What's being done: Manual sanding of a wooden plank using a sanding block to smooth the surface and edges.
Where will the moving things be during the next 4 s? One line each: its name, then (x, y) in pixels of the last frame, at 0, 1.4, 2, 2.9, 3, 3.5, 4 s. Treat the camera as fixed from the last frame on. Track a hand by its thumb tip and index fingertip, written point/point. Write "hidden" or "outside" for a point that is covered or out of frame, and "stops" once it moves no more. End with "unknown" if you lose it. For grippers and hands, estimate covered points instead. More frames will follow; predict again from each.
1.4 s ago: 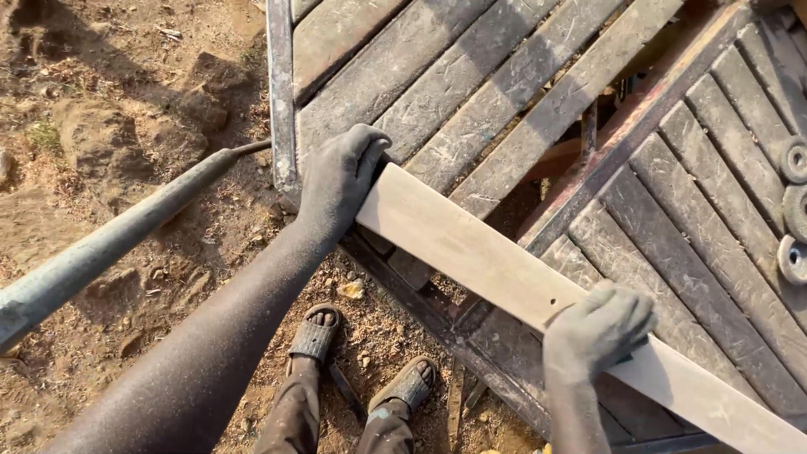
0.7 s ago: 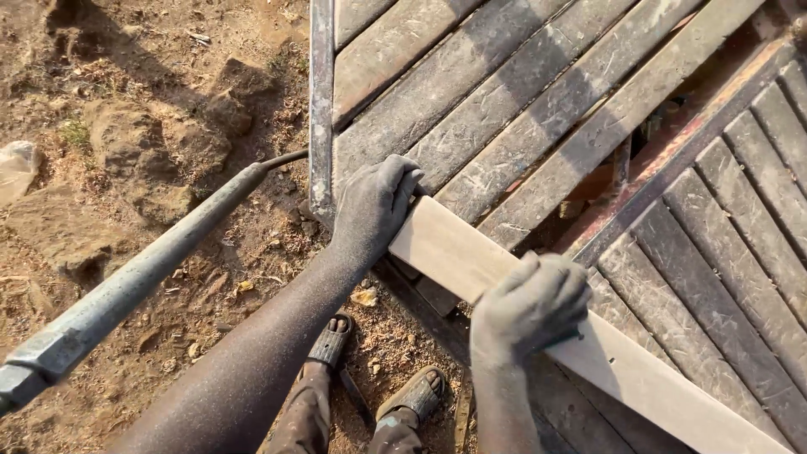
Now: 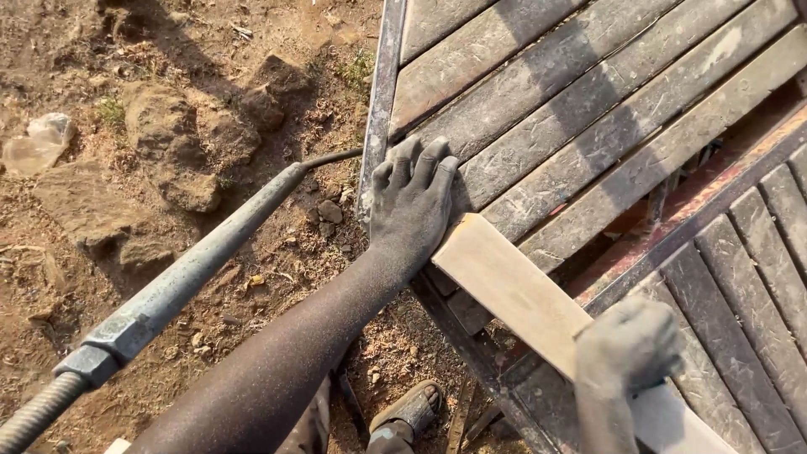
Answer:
long pale wooden plank: (656, 410) (686, 419) (651, 393) (672, 402) (663, 399) stops
dark sandpaper sanding block: (637, 357) (599, 338) (523, 292) (593, 362) (539, 310) (546, 340) (521, 305)
left hand: (444, 184)/(452, 167) (446, 189)/(455, 171) (464, 194)/(459, 164) (463, 188)/(461, 162) (462, 190)/(462, 163) (457, 194)/(459, 167) (455, 192)/(459, 167)
right hand: (643, 301)/(643, 313) (625, 279)/(622, 304) (533, 232)/(536, 258) (606, 312)/(602, 334) (551, 251)/(548, 278) (569, 290)/(562, 312) (542, 254)/(537, 274)

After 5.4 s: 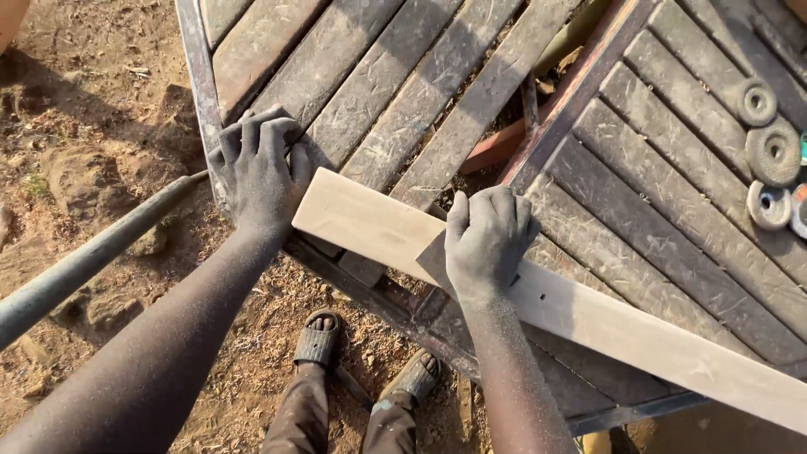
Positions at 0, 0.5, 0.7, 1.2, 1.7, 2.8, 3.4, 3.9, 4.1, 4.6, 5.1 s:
long pale wooden plank: (555, 305) (557, 305) (581, 318) (599, 328) (548, 300) (584, 317) (607, 329) (549, 308) (545, 307) (547, 307) (555, 303)
dark sandpaper sanding block: (454, 255) (635, 346) (506, 291) (518, 297) (585, 323) (545, 303) (575, 309) (684, 372) (679, 377) (682, 377) (692, 372)
left hand: (302, 149)/(291, 128) (350, 145)/(336, 152) (346, 146)/(322, 168) (341, 148)/(321, 177) (337, 151)/(322, 172) (333, 144)/(318, 162) (325, 149)/(318, 171) (316, 151)/(310, 177) (318, 147)/(310, 176) (316, 139)/(308, 181) (305, 138)/(301, 173)
right hand: (459, 194)/(469, 215) (668, 300)/(657, 311) (512, 237)/(515, 255) (538, 246)/(535, 261) (616, 274)/(609, 291) (553, 249)/(561, 264) (587, 252)/(590, 272) (703, 327)/(700, 338) (692, 335)/(693, 344) (698, 336)/(698, 339) (704, 328)/(706, 335)

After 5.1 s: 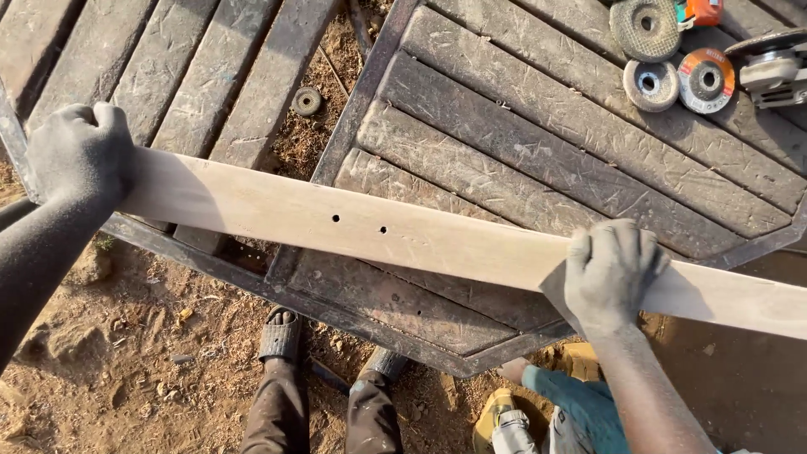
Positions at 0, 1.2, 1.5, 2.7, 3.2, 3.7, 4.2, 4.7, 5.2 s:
long pale wooden plank: (454, 243) (431, 249) (436, 252) (454, 261) (456, 258) (438, 252) (423, 247) (401, 243) (450, 242)
dark sandpaper sanding block: (577, 282) (512, 255) (543, 248) (570, 262) (542, 246) (508, 232) (483, 227) (436, 214) (312, 181)
left hand: (101, 109)/(114, 149) (100, 120)/(110, 148) (99, 120)/(112, 154) (80, 128)/(110, 153) (88, 127)/(110, 150) (94, 122)/(110, 149) (94, 121)/(111, 146) (108, 120)/(127, 147) (113, 117)/(125, 141)
right hand: (579, 232)/(590, 240) (484, 274)/(523, 218) (517, 267)/(544, 208) (551, 274)/(577, 241) (524, 264)/(540, 228) (490, 245)/(508, 217) (465, 239)/(483, 211) (411, 226)/(438, 212) (280, 196)/(321, 158)

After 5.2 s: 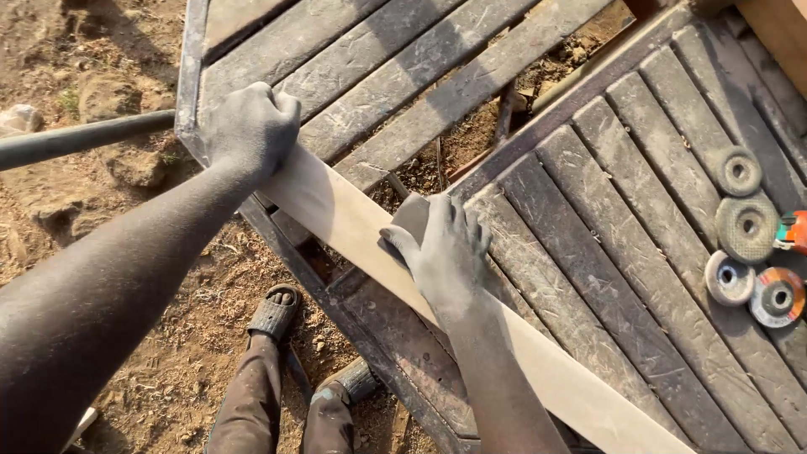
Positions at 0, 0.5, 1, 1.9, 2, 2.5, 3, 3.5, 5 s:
long pale wooden plank: (498, 325) (473, 322) (472, 321) (463, 308) (464, 306) (448, 295) (454, 299) (455, 301) (485, 325)
dark sandpaper sanding block: (412, 223) (545, 341) (531, 338) (515, 311) (513, 314) (482, 322) (489, 333) (492, 340) (593, 415)
left hand: (282, 97)/(273, 114) (276, 105)/(274, 125) (270, 96)/(270, 116) (264, 96)/(263, 112) (262, 95)/(263, 118) (270, 94)/(270, 115) (271, 92)/(267, 109) (271, 95)/(269, 111) (267, 94)/(255, 125)
right hand: (384, 225)/(427, 206) (517, 342)/(550, 324) (502, 338)/(540, 318) (484, 308)/(528, 296) (484, 319)/(532, 294) (453, 323)/(494, 304) (462, 335)/(505, 318) (465, 344)/(501, 324) (564, 412)/(606, 403)

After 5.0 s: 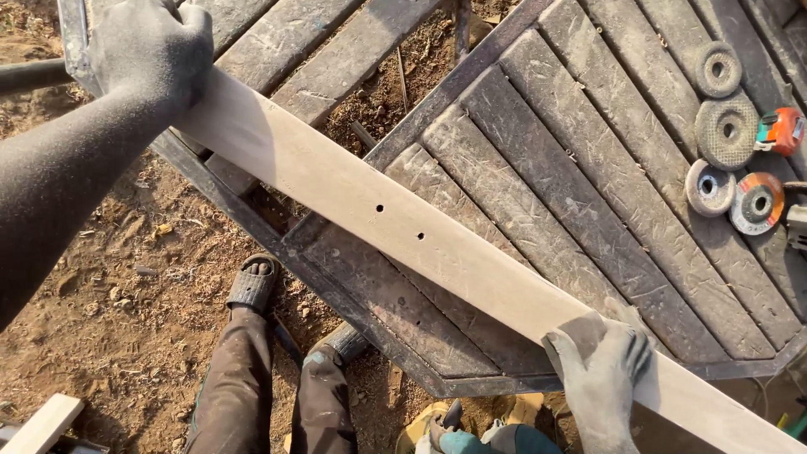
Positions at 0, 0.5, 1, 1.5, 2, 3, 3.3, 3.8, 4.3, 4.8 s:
long pale wooden plank: (467, 264) (462, 261) (463, 264) (460, 263) (440, 241) (483, 268) (481, 271) (465, 266) (416, 248) (375, 158)
dark sandpaper sanding block: (581, 338) (531, 315) (562, 344) (551, 307) (578, 305) (398, 202) (649, 369) (677, 384) (671, 372) (496, 236)
left hand: (184, 15)/(177, 56) (179, 1)/(171, 39) outside/(169, 30) (176, 5)/(171, 45) (183, 6)/(192, 37) outside/(193, 33) outside/(180, 43) outside/(184, 41) (448, 295)/(494, 230) (298, 156)/(351, 82)
right hand: (552, 339)/(594, 325) (502, 317)/(544, 300) (535, 340)/(573, 330) (519, 307)/(556, 292) (552, 308)/(589, 294) (378, 189)/(414, 141) (655, 351)/(687, 334) (688, 375)/(709, 371) (688, 361)/(689, 361) (510, 204)/(517, 212)

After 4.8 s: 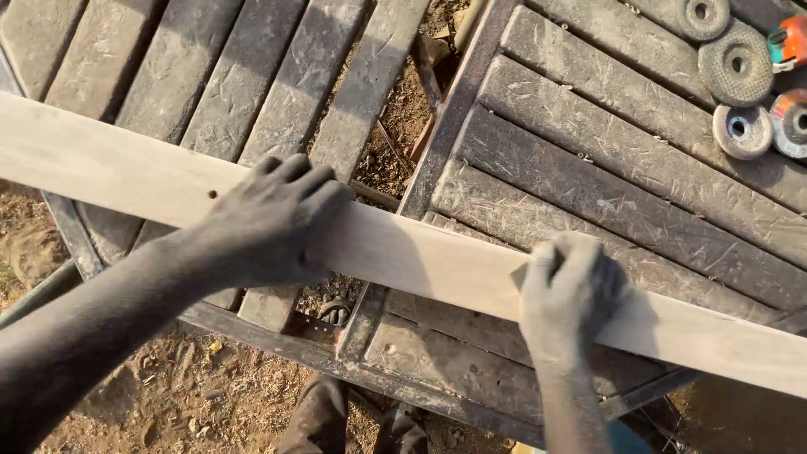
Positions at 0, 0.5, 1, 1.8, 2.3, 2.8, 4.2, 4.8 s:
long pale wooden plank: (397, 252) (441, 274) (389, 254) (467, 279) (397, 261) (441, 271) (404, 261) (406, 260)
dark sandpaper sanding block: (545, 280) (539, 281) (433, 247) (394, 247) (568, 287) (643, 294) (640, 302) (608, 287)
left hand: (325, 278)/(347, 192) (242, 143)/(226, 165) (252, 144)/(236, 164) (246, 143)/(229, 159) (255, 152)/(238, 163) stops
right hand: (546, 244)/(556, 247) (554, 239)/(555, 248) (428, 198)/(444, 211) (383, 197)/(397, 208) (594, 250)/(596, 256) (686, 265)/(682, 275) (687, 273)/(685, 289) (653, 257)/(645, 271)

